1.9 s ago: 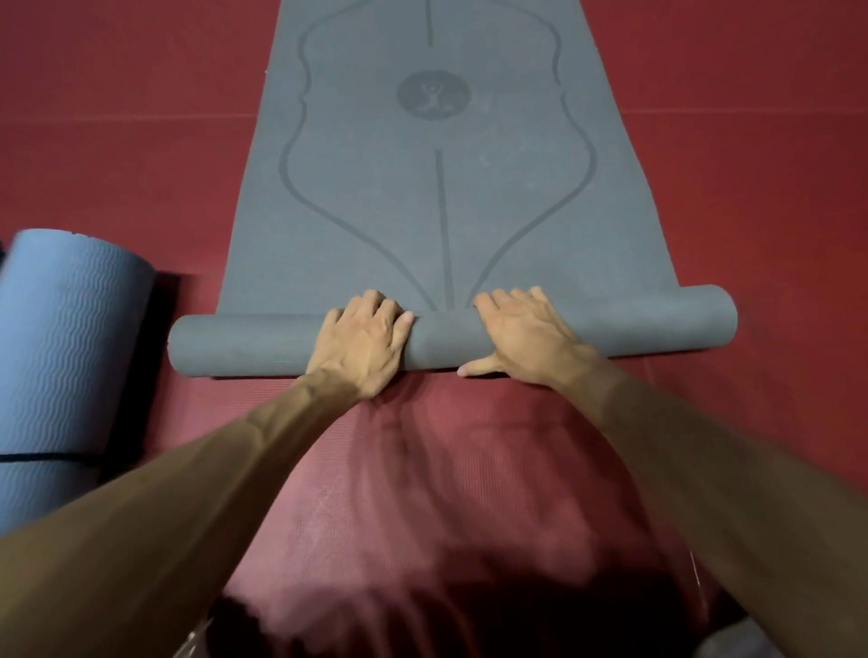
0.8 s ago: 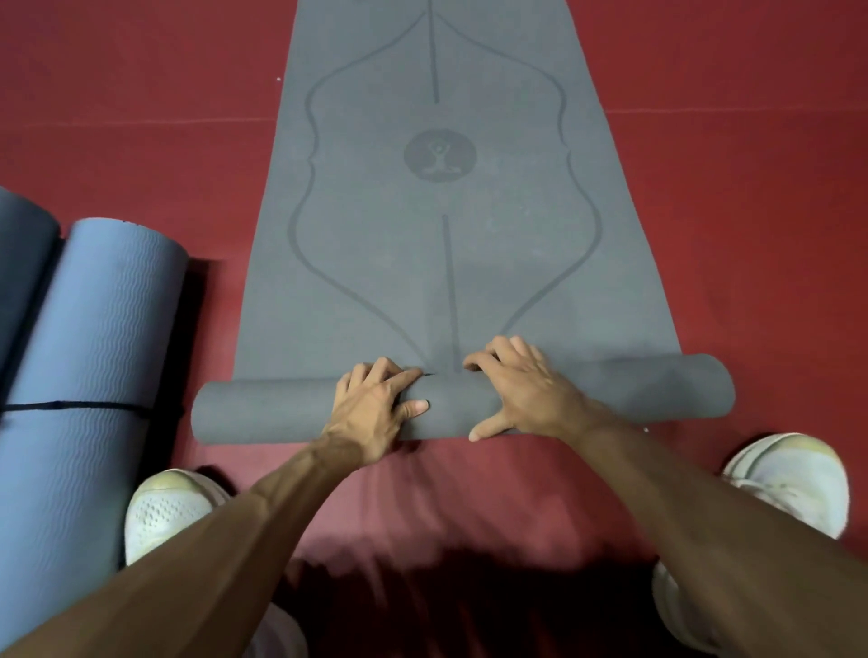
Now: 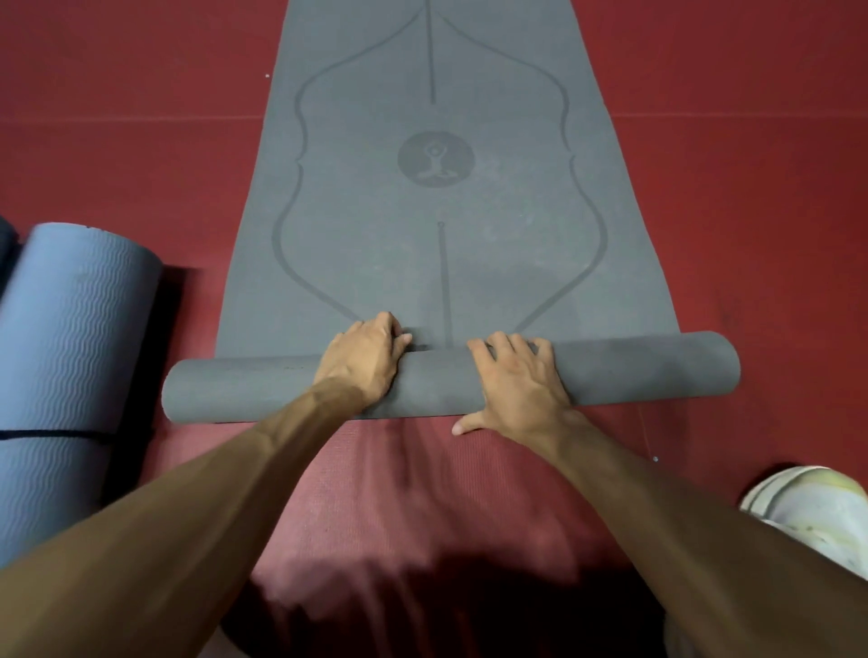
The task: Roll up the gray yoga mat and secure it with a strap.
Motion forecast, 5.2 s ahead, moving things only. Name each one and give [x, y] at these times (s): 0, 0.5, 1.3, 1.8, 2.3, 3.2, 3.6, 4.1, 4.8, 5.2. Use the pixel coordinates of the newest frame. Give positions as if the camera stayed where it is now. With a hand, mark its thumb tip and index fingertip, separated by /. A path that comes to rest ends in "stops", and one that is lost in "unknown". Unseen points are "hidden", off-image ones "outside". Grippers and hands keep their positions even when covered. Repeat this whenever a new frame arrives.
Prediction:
gray yoga mat: [442, 237] [441, 239] [444, 256] [444, 241] [445, 228] [448, 276] [446, 263] [448, 252] [439, 246] [435, 249]
left hand: [404, 328]/[394, 337] [408, 416]/[391, 371] [419, 405]/[413, 366] [414, 334]/[403, 308] [397, 318]/[387, 329] [422, 441]/[394, 416] [421, 377]/[407, 368] [407, 329]/[388, 341] [396, 426]/[372, 394] [405, 419]/[379, 369]
right hand: [449, 429]/[470, 348] [461, 418]/[480, 364] [462, 462]/[473, 371] [465, 432]/[481, 333] [474, 397]/[477, 331] [473, 483]/[470, 390] [486, 468]/[493, 370] [492, 415]/[478, 340] [486, 459]/[471, 383] [461, 454]/[455, 361]

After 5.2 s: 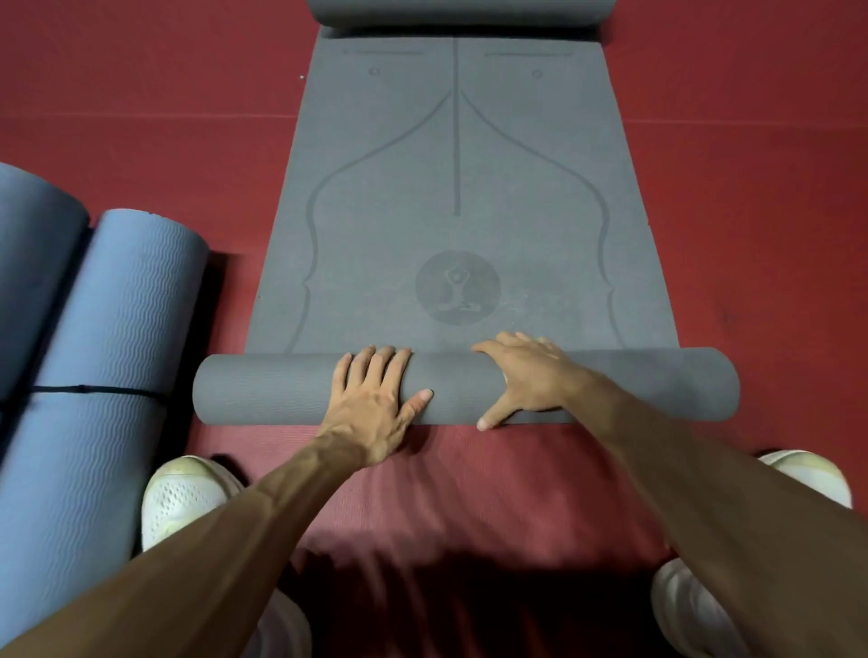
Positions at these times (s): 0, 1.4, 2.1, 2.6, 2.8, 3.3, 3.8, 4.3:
gray yoga mat: [458, 241] [457, 247] [457, 256] [455, 248] [456, 246] [457, 228] [463, 260] [460, 244]
left hand: [428, 390]/[403, 348] [399, 373]/[394, 375] [401, 365]/[395, 374] [400, 322]/[396, 329] [397, 314]/[394, 324] [369, 326]/[378, 321] [402, 387]/[390, 377] [406, 321]/[404, 336]
right hand: [476, 425]/[472, 344] [492, 438]/[492, 364] [487, 431]/[500, 363] [477, 415]/[495, 334] [504, 426]/[488, 334] [500, 403]/[478, 320] [504, 446]/[476, 362] [497, 391]/[510, 344]

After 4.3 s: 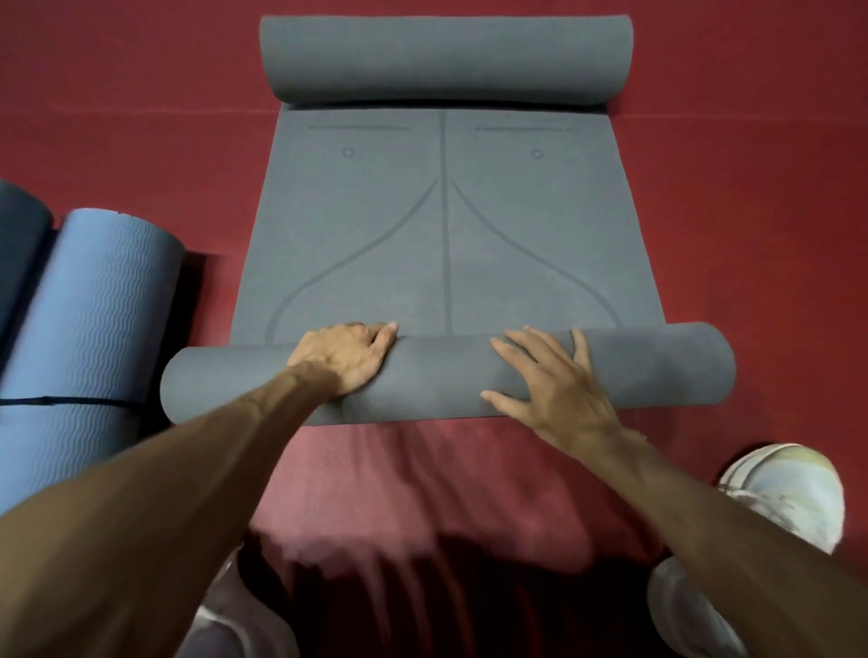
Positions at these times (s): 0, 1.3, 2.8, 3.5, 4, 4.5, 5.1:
gray yoga mat: [446, 241] [458, 263] [464, 273] [465, 279] [465, 263] [468, 261] [483, 307]
left hand: [392, 321]/[391, 337] [416, 381]/[402, 343] [417, 364]/[398, 350] [428, 351]/[410, 351] [420, 299]/[408, 319] [408, 307]/[400, 305] [421, 374]/[404, 338]
right hand: [487, 392]/[499, 343] [483, 428]/[480, 348] [502, 429]/[502, 347] [483, 434]/[491, 335] [490, 415]/[497, 314] [486, 386]/[488, 305] [492, 435]/[489, 337]

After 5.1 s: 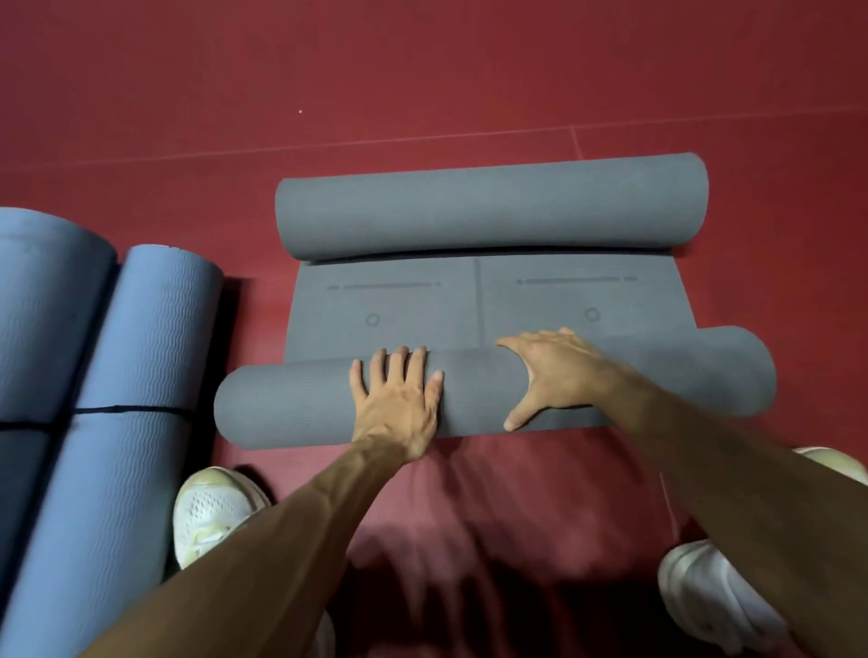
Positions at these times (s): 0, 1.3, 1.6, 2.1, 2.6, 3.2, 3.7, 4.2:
gray yoga mat: [488, 312] [478, 303] [489, 337] [488, 325] [489, 308] [505, 372] [505, 360] [502, 341]
left hand: [434, 375]/[418, 344] [427, 321]/[430, 317] [445, 385]/[432, 352] [442, 342]/[439, 322] [442, 286]/[432, 302] [451, 386]/[437, 359] [460, 356]/[448, 345] [445, 311]/[440, 285]
right hand: [501, 428]/[496, 340] [544, 394]/[521, 304] [545, 438]/[521, 338] [544, 438]/[536, 333] [517, 407]/[516, 305] [536, 442]/[514, 353] [495, 365]/[510, 319] [498, 312]/[511, 278]

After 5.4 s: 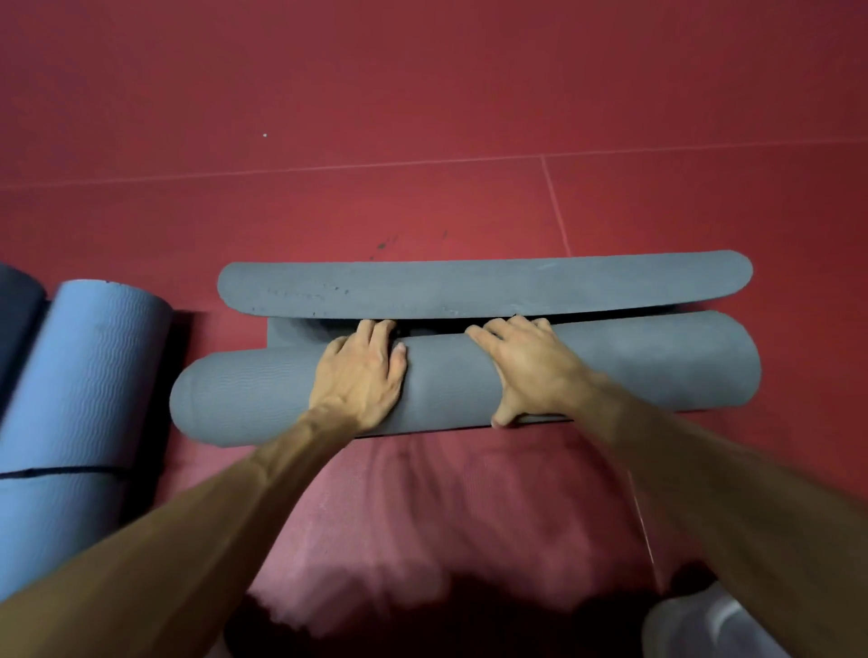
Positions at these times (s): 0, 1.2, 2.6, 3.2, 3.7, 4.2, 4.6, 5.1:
gray yoga mat: [472, 366] [469, 375] [474, 378] [479, 365] [480, 373] [479, 391] [476, 406] [473, 414]
left hand: [403, 343]/[394, 331] [400, 319]/[385, 348] [429, 375]/[403, 324] [427, 339]/[406, 318] [443, 371]/[418, 298] [441, 425]/[433, 327] [440, 456]/[454, 352] [504, 483]/[502, 354]
right hand: [490, 423]/[469, 332] [501, 471]/[506, 345] [504, 407]/[506, 326] [485, 320]/[510, 280] [492, 332]/[521, 322] [499, 369]/[530, 338] [543, 466]/[546, 348] [570, 496]/[565, 375]

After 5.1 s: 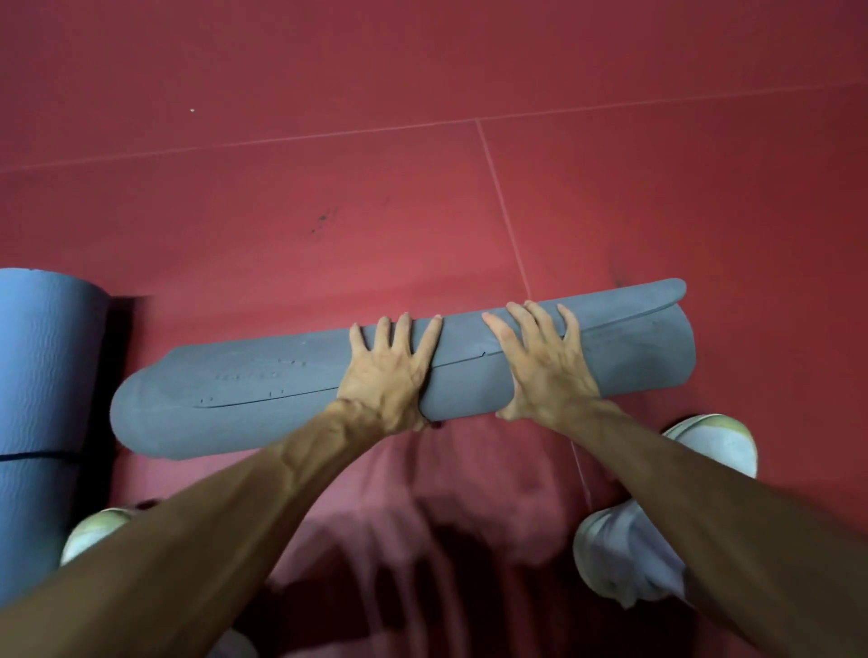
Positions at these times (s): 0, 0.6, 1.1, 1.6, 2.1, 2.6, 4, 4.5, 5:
gray yoga mat: [414, 369] [500, 232] hidden outside outside outside outside outside hidden
left hand: [446, 428]/[435, 310] [560, 332]/[559, 130] unknown
right hand: [508, 434]/[498, 326] [728, 278]/[775, 101] unknown

